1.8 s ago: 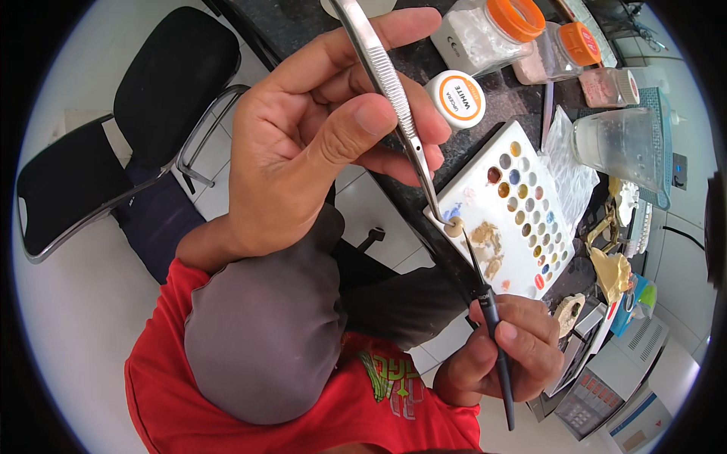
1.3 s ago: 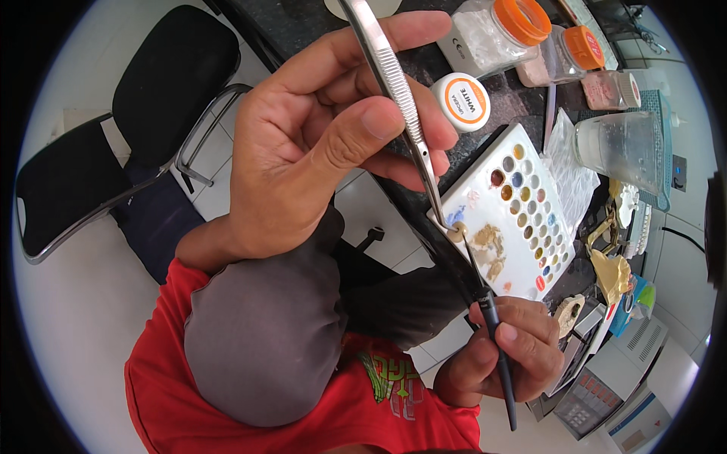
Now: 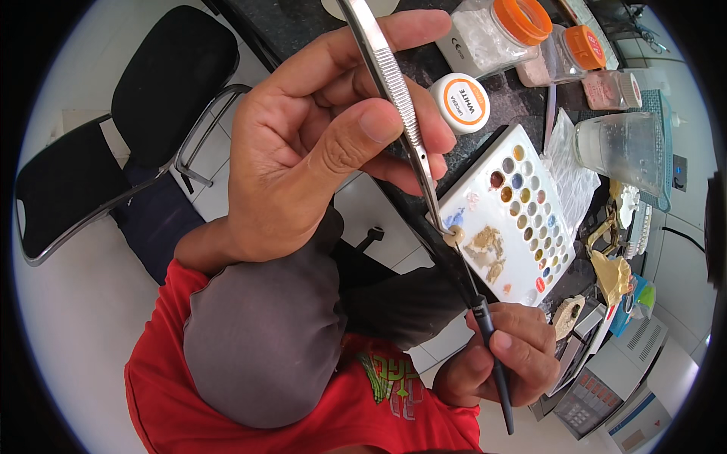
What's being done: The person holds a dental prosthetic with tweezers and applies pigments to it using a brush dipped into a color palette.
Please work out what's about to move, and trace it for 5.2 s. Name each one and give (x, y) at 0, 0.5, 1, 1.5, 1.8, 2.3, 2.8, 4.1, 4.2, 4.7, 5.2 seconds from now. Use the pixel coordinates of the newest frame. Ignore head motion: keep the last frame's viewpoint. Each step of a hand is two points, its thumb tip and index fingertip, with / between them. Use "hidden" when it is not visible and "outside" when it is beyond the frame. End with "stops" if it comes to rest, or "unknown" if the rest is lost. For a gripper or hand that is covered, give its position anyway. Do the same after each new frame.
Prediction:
metal tweezers: (396, 93) (394, 94) (357, 93) (369, 109) (364, 110) (370, 115) (371, 107) (375, 110) (381, 112) (381, 111) (391, 102)
black fine-tipped brush: (487, 331) (482, 336) (612, 322) (592, 322) (587, 317) (600, 309) (595, 223) (592, 258) (591, 258) (592, 258) (617, 315)
small beige dental crown: (453, 236) (449, 236) (449, 231) (451, 228) (450, 230) (459, 235) (476, 244) (481, 241) (484, 239) (483, 240) (489, 249)
left hand: (398, 76)/(404, 35) (397, 69)/(405, 30) (386, 107)/(372, 21) (384, 106)/(381, 10) (384, 108)/(381, 11) (381, 112)/(380, 18) (394, 124)/(396, 29) (390, 132)/(396, 21) (394, 131)/(398, 19) (397, 135)/(401, 20) (415, 126)/(412, 22)
right hand: (468, 343)/(498, 335) (466, 350)/(502, 342) (625, 346)/(624, 315) (580, 306)/(589, 298) (571, 297)/(583, 288) (591, 288)/(606, 276) (589, 209)/(599, 193) (566, 234)/(578, 223) (565, 233)/(576, 223) (565, 233)/(575, 222) (598, 309)/(614, 294)

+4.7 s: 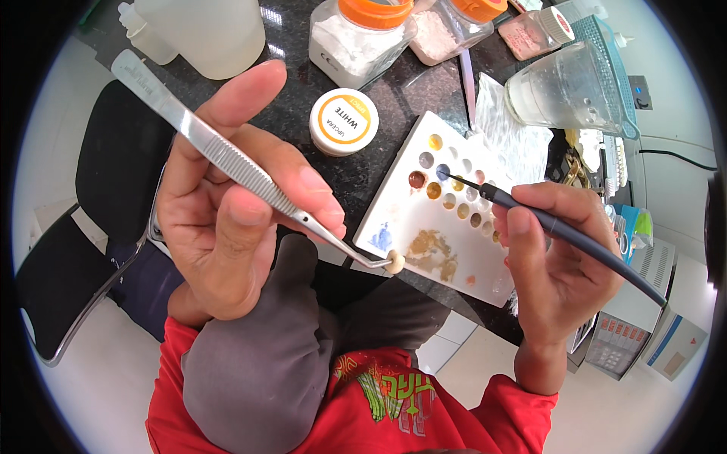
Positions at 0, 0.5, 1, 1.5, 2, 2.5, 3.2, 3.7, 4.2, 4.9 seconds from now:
metal tweezers: (250, 175) (254, 163) (284, 147) (286, 150) (287, 149) (286, 151) (286, 150) (271, 124) (262, 135) (259, 155)
black fine-tipped brush: (554, 226) (595, 287) (484, 338) (475, 337) (476, 332) (477, 334) (477, 337) (392, 358) (488, 340) (537, 261)
small beige dental crown: (394, 262) (399, 272) (380, 271) (377, 272) (376, 269) (375, 271) (378, 269) (380, 266) (378, 266) (387, 260)
left hand: (250, 206)/(257, 63) (249, 201)/(270, 59) (246, 173)/(278, 53) (276, 178)/(282, 56) (291, 178)/(287, 49) (283, 175)/(282, 47) (256, 181)/(270, 55) (281, 169)/(301, 59) (252, 180)/(285, 62) (253, 181)/(267, 64)
right hand: (515, 209)/(526, 192) (570, 287)/(587, 262) (469, 359)/(498, 332) (459, 347)/(484, 327) (461, 342)/(485, 322) (460, 346)/(486, 325) (460, 349)/(485, 331) (372, 356)/(385, 363) (474, 356)/(505, 325) (505, 244)/(526, 224)

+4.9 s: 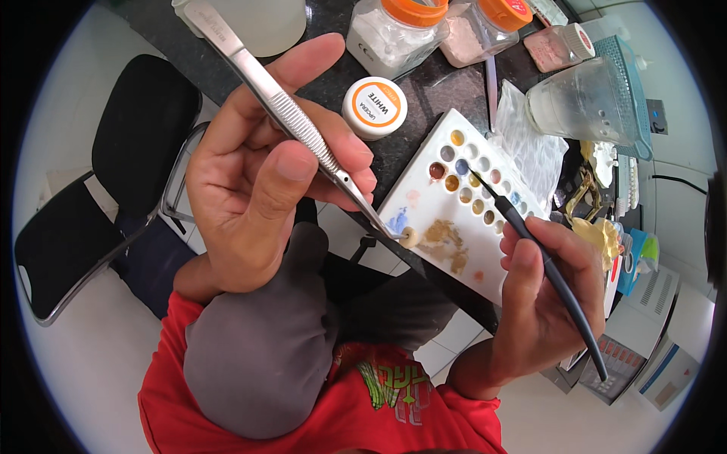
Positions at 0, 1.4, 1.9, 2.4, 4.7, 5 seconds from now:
metal tweezers: (299, 125) (313, 121) (314, 123) (312, 124) hidden (297, 119)
black fine-tipped brush: (545, 261) (474, 328) (473, 329) (467, 330) (477, 324) (476, 328)
right hand: (516, 242)/(537, 224) (455, 334)/(487, 322) (454, 331)/(483, 323) (452, 352)/(483, 326) (450, 330)/(486, 323) (448, 333)/(485, 324)

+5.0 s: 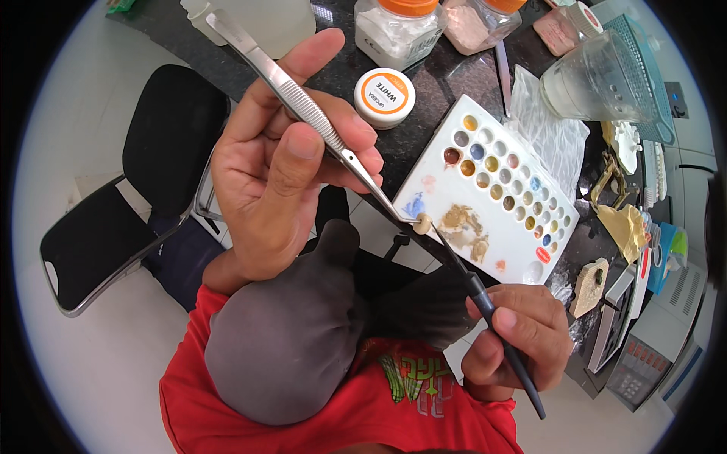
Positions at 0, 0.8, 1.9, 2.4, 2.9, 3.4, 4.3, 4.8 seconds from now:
metal tweezers: (308, 112) (287, 104) (287, 97) (271, 118) (273, 206) (270, 212) (247, 128) (275, 114)
black fine-tipped brush: (492, 318) (508, 324) (519, 320) (527, 309) (521, 310) (509, 305) (610, 299) (652, 404)
small beige dental crown: (423, 224) (417, 215) (413, 206) (431, 201) (448, 196) (438, 196) (435, 202) (348, 154)
left hand: (307, 122)/(319, 45) (314, 165)/(324, 20) (321, 167)/(320, 15) (384, 251)/(377, 71) (371, 249)/(367, 121) (362, 254)/(360, 130) (290, 203)/(275, 73) (220, 116)/(229, 75)
right hand: (465, 323)/(500, 313) (487, 331)/(521, 315) (498, 332)/(532, 319) (509, 325)/(538, 302) (493, 302)/(524, 290) (486, 291)/(514, 282) (607, 306)/(621, 277) (653, 403)/(662, 390)

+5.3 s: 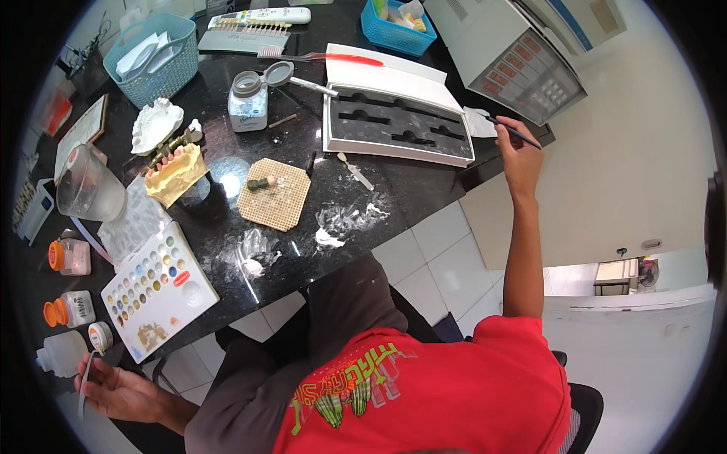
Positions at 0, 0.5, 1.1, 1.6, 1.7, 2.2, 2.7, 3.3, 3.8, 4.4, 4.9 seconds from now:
metal tweezers: (84, 382) (84, 350) (90, 386) (94, 391) (94, 390) (93, 389) (92, 387) (93, 381) (80, 382) (77, 373) (94, 384)
black fine-tipped brush: (513, 132) (544, 149) (165, 345) (163, 351) (163, 351) (164, 348) (159, 347) (545, 171) (507, 136) (554, 173) (178, 342)
small beige dental crown: (101, 352) (117, 315) (106, 355) (106, 359) (106, 358) (106, 356) (106, 355) (112, 349) (96, 350) (104, 350) (114, 350)
left hand: (83, 386)/(78, 368) (82, 371)/(74, 352) (92, 389)/(78, 363) (99, 393)/(83, 372) (100, 392)/(84, 372) unknown
right hand: (503, 126)/(502, 121) (535, 133)/(525, 120) (172, 361)/(161, 331) (176, 361)/(151, 348) (174, 360)/(153, 348) (175, 355)/(151, 344) (172, 359)/(148, 346) (538, 158)/(534, 147) (500, 131)/(499, 128) (559, 157)/(544, 141) (182, 351)/(166, 328)

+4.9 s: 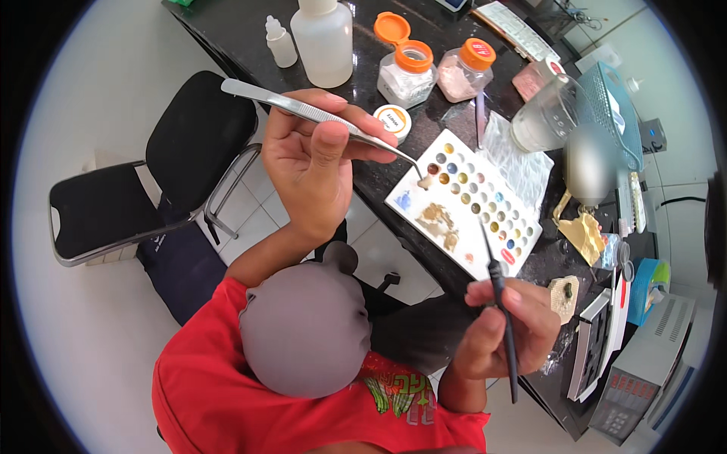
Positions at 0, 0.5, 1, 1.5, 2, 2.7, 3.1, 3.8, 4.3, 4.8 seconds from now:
metal tweezers: (324, 117) (314, 119) (314, 120) (312, 121) (313, 121) (310, 124) (313, 123) (308, 123) (296, 128) (289, 115)
black fine-tipped brush: (502, 306) (464, 280) (461, 276) (457, 279) (485, 280) (467, 280) (466, 279) (461, 280) (457, 281) (522, 354)
small beige dental crown: (425, 182) (418, 176) (415, 174) (415, 175) (415, 173) (405, 172) (409, 174) (404, 172) (393, 177) (349, 152)
left hand: (329, 127)/(335, 96) (320, 135)/(333, 95) (320, 139)/(334, 95) (318, 139)/(332, 93) (334, 149)/(337, 91) (339, 160)/(339, 95) (339, 161)/(339, 97) (342, 161)/(340, 97) (335, 164)/(333, 103) (273, 114)/(280, 88)
right hand: (486, 307)/(515, 292) (444, 284)/(473, 269) (441, 276)/(469, 264) (436, 278)/(467, 270) (458, 292)/(486, 280) (447, 292)/(475, 277) (446, 293)/(475, 277) (442, 291)/(470, 277) (438, 290)/(465, 278) (507, 358)/(535, 353)

